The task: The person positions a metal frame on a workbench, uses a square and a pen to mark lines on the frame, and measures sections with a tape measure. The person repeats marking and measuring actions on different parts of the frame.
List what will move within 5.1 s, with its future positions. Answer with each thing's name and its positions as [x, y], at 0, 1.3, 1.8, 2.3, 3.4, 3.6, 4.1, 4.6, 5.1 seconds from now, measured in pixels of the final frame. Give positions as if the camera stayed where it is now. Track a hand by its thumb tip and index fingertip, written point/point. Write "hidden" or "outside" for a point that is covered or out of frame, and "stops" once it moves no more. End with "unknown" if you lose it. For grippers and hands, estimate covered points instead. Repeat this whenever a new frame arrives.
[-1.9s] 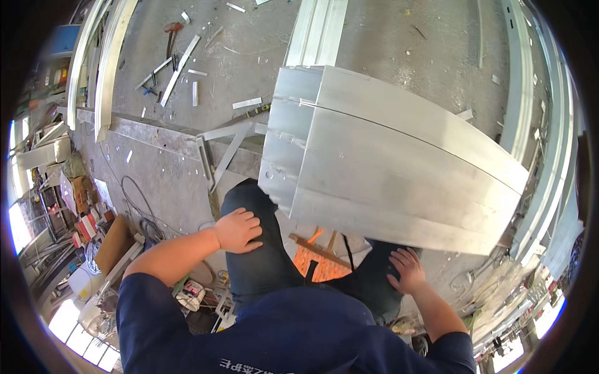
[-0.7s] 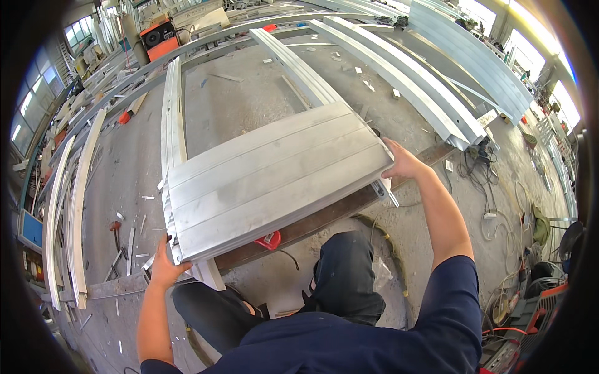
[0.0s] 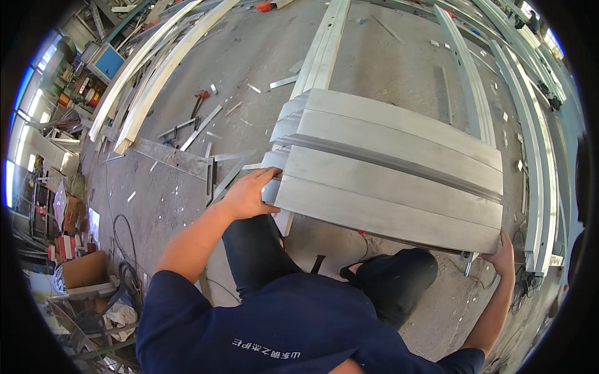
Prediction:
metal triangle set square: [223, 172] [220, 171] [217, 146] [285, 182] [366, 190] [367, 191] [365, 183] stops
slim marking pen: hidden hidden hidden [513, 314] [422, 222] [421, 223] hidden hidden hidden
stack of rectangular metal tubes: [404, 134] [404, 134] [404, 134] [404, 134] [404, 134] [404, 134] [409, 137] [401, 138] [407, 119]
left hand: [276, 211]/[280, 172] [211, 178]/[198, 179] [205, 136]/[206, 138] [273, 152]/[270, 135] [364, 162]/[372, 150] [366, 165]/[372, 150] [283, 131]/[295, 88] [295, 145]/[307, 97] [300, 125]/[315, 82]
right hand: [484, 257]/[499, 224] [467, 266]/[472, 255] unknown

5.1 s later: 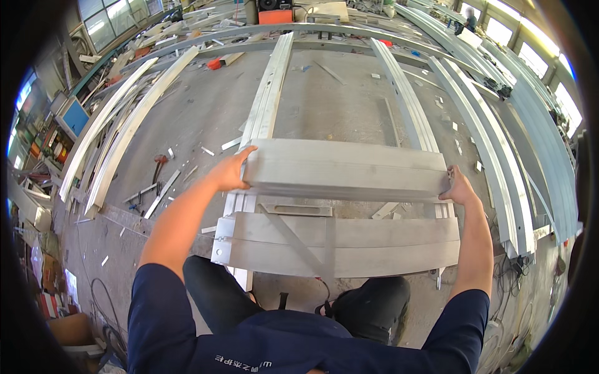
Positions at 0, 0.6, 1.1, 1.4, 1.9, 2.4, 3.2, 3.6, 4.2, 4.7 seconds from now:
metal triangle set square: [307, 232] [307, 232] [311, 242] [314, 244] [314, 242] stops
slim marking pen: hidden hidden [367, 258] [368, 259] [369, 259] [373, 259] [354, 232] [351, 261] [362, 238] [353, 232]
left hand: [247, 190]/[255, 148] [290, 210]/[289, 183] [316, 217]/[308, 202] [317, 218]/[309, 202] [318, 217]/[313, 203] [327, 257]/[317, 201] stops
right hand: [440, 201]/[449, 171] [420, 215]/[432, 192] [352, 268]/[366, 237] [353, 268]/[366, 240] [354, 269]/[366, 240] [359, 263]/[368, 238] [347, 232]/[347, 223] [346, 263]/[344, 253] [356, 238]/[355, 230] [347, 234]/[346, 225]

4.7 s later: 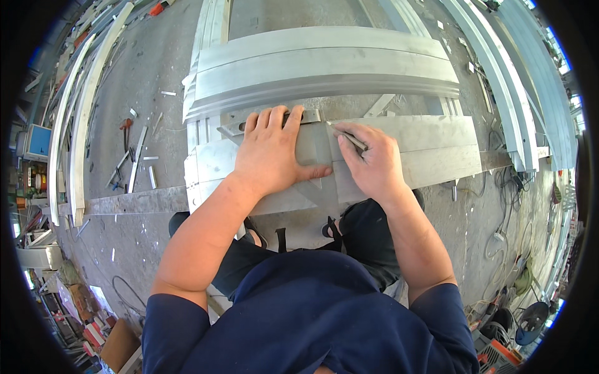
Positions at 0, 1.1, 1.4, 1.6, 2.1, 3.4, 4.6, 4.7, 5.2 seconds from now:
metal triangle set square: [303, 155] [273, 165] [281, 163] [281, 163] [282, 163] [284, 159] [243, 172] [249, 170] [264, 168]
slim marking pen: [349, 137] [370, 139] [369, 139] [369, 138] [372, 139] [327, 144] [342, 148] stops
left hand: [324, 174]/[296, 105] [273, 130]/[268, 114] [276, 128]/[275, 112] [275, 129]/[276, 111] [279, 131]/[279, 113] [301, 172]/[279, 107] [246, 135]/[242, 123] [251, 132]/[248, 122] [263, 131]/[261, 116]
right hand: [342, 142]/[338, 129] [363, 151]/[360, 131] [364, 150]/[360, 131] [364, 150]/[361, 130] [367, 151]/[363, 131] [319, 151]/[317, 138] [338, 162]/[332, 143] stops

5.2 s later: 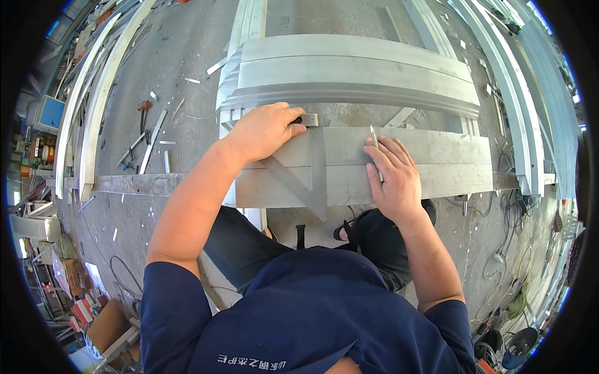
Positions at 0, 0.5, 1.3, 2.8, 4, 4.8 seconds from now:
slim marking pen: [377, 153] [377, 153] [375, 153] [362, 151] [348, 145] [367, 158]
left hand: [302, 128]/[299, 113] [302, 127]/[297, 115] [301, 130]/[296, 115] [317, 181]/[302, 108] stops
right hand: [372, 165]/[367, 147] [371, 166]/[367, 146] [370, 167]/[367, 147] [353, 157]/[351, 142] [339, 146]/[338, 136] [359, 182]/[356, 161]

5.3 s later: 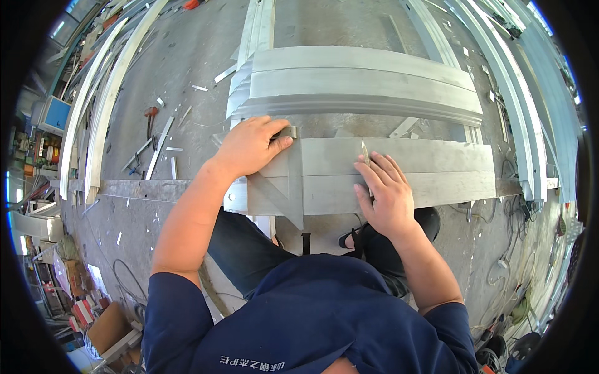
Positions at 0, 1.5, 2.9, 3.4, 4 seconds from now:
metal triangle set square: [277, 174] [287, 174] [289, 170] [283, 166] [282, 167]
slim marking pen: [368, 168] [369, 167] [340, 239] [353, 172] [459, 182]
left hand: [291, 140]/[284, 127] [304, 143]/[296, 126] [310, 186]/[296, 122] [295, 186]/[290, 123] [300, 187]/[292, 125]
right hand: [360, 186]/[358, 164] [361, 185]/[361, 162] [333, 234]/[325, 224] [348, 189]/[347, 164] [456, 181]/[456, 164]

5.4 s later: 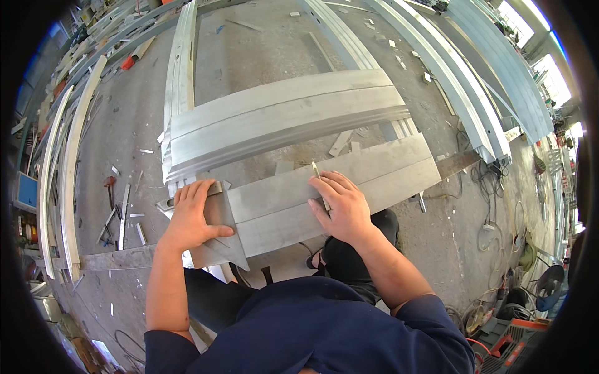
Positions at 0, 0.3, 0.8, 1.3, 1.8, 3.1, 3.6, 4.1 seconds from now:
metal triangle set square: [212, 222] [213, 222] [215, 223] [216, 224] [206, 231] [194, 232] [199, 229] [202, 232]
left hand: [230, 237]/[210, 181] [231, 237]/[210, 181] [232, 223]/[214, 182] [214, 195]/[213, 183] [203, 199]/[204, 188] [191, 205]/[192, 189] [192, 204]/[193, 187] [208, 236]/[194, 183]
right hand: [312, 202]/[312, 179] [313, 201]/[313, 178] [316, 201]/[315, 181] [321, 199]/[320, 177] [325, 197]/[321, 177] [310, 201]/[310, 181] [311, 201]/[312, 180] [316, 199]/[314, 180]

